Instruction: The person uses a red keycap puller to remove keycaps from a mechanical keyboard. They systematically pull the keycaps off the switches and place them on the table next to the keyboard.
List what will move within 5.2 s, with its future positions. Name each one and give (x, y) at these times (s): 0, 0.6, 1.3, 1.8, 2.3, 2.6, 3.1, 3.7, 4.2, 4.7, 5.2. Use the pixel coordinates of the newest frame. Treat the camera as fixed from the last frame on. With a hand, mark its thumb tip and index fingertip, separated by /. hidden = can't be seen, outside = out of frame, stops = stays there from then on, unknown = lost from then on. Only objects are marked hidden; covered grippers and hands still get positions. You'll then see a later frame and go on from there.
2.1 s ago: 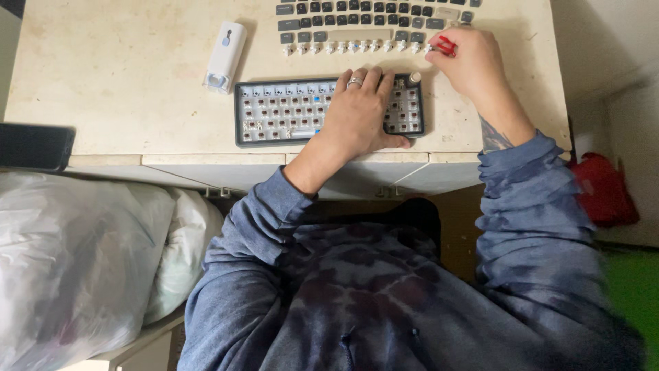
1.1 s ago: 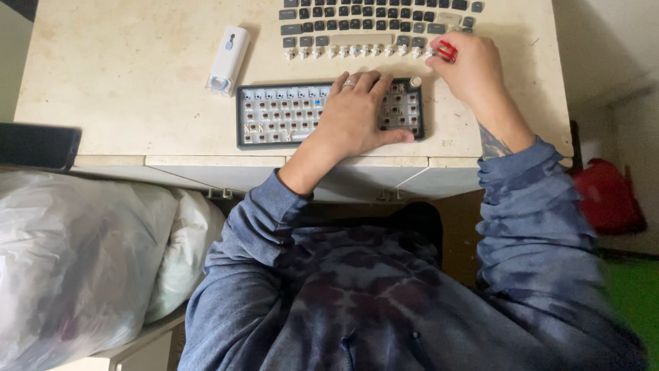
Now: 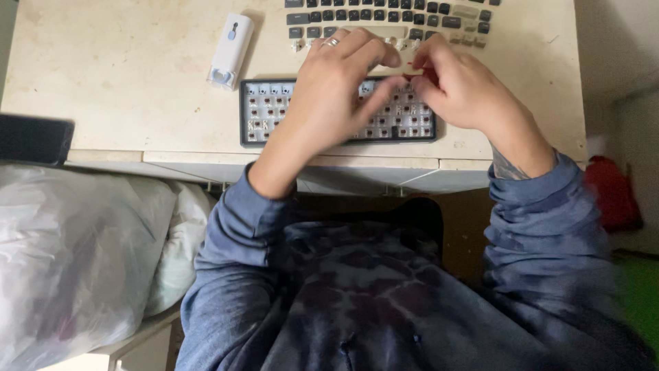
red switch puller: (420, 74) (414, 88) (414, 78) (409, 77) (414, 69) (410, 68) hidden hidden (410, 70) (441, 58) (477, 50)
mechanical keyboard without keycaps: (338, 111) (346, 108) (341, 94) (341, 94) (341, 98) (340, 96) (341, 98) (342, 99) (343, 97) (346, 102) (344, 104)
small white key switch: hidden (389, 76) (389, 76) (389, 76) (389, 76) (389, 76) hidden hidden hidden (412, 68) (461, 50)
left hand: (401, 81)/(392, 64) (383, 146)/(377, 77) (379, 135)/(378, 54) (380, 136)/(380, 52) (380, 136)/(381, 54) (382, 135)/(380, 55) (382, 135)/(378, 53) (383, 134)/(378, 55) (381, 137)/(380, 55) (384, 138)/(377, 62) (385, 146)/(386, 66)
right hand: (417, 80)/(424, 61) (410, 95)/(410, 89) (415, 85)/(412, 75) (407, 80)/(413, 71) (408, 79)/(416, 58) (403, 78)/(413, 54) (413, 74)/(414, 55) (404, 79)/(408, 62) (403, 78)/(412, 63) (430, 74)/(435, 56) (466, 59)/(478, 51)

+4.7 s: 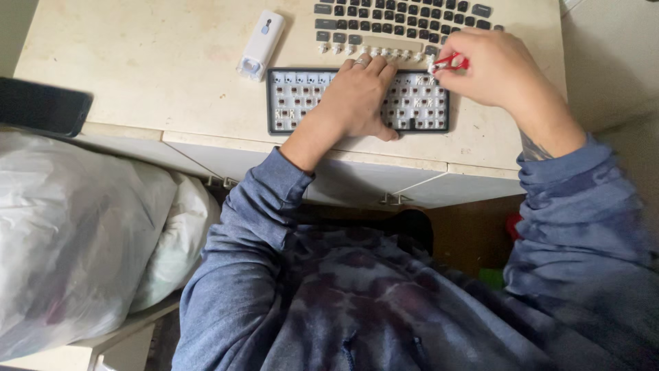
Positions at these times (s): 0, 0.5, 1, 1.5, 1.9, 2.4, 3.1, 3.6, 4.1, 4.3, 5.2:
red switch puller: (452, 63) (483, 58) (474, 70) (474, 75) (447, 62) (434, 64) (447, 80) (486, 62) (485, 61) (484, 63) (424, 80)
small white key switch: (432, 68) (469, 57) (462, 63) (467, 66) (434, 61) (421, 65) (427, 72) (469, 60) (466, 59) (466, 60) hidden
left hand: (392, 138)/(390, 63) (393, 146)/(398, 68) (398, 149)/(401, 69) (402, 150)/(404, 69) (436, 70)/(421, 60) (420, 77)/(418, 70) (430, 78)/(424, 79) (449, 147)/(452, 77) (453, 146)/(456, 80) (448, 148)/(452, 78) (398, 144)/(386, 72)
right hand: (441, 77)/(447, 61) (472, 67)/(484, 60) (465, 73)/(472, 72) (474, 74)/(477, 75) (449, 71)/(452, 75) (439, 76)/(439, 75) (431, 80)/(435, 74) (466, 69)/(474, 57) (464, 67)/(471, 56) (464, 68)/(470, 57) (424, 87)/(424, 80)

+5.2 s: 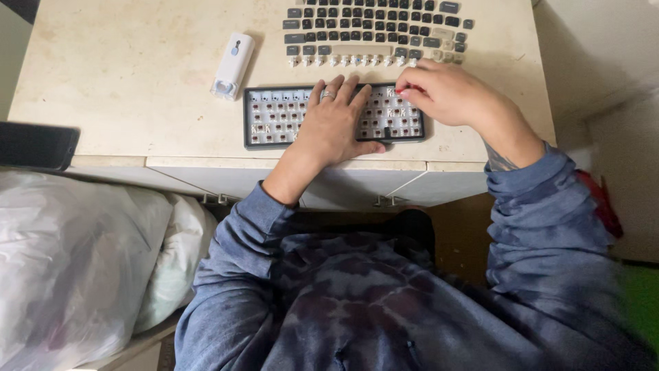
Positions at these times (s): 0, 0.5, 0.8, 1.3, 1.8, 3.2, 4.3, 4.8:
left hand: (382, 155)/(365, 86) (386, 155)/(380, 95) (386, 152)/(380, 94) (387, 151)/(379, 94) (391, 152)/(373, 82) stops

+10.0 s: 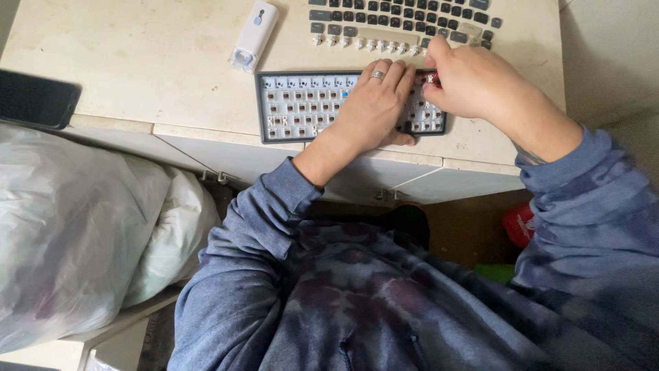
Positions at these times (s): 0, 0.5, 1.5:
left hand: (408, 145)/(408, 65) (410, 144)/(403, 65) (377, 133)/(393, 47)
right hand: (429, 84)/(437, 58) (429, 76)/(435, 68) (433, 65)/(440, 68)

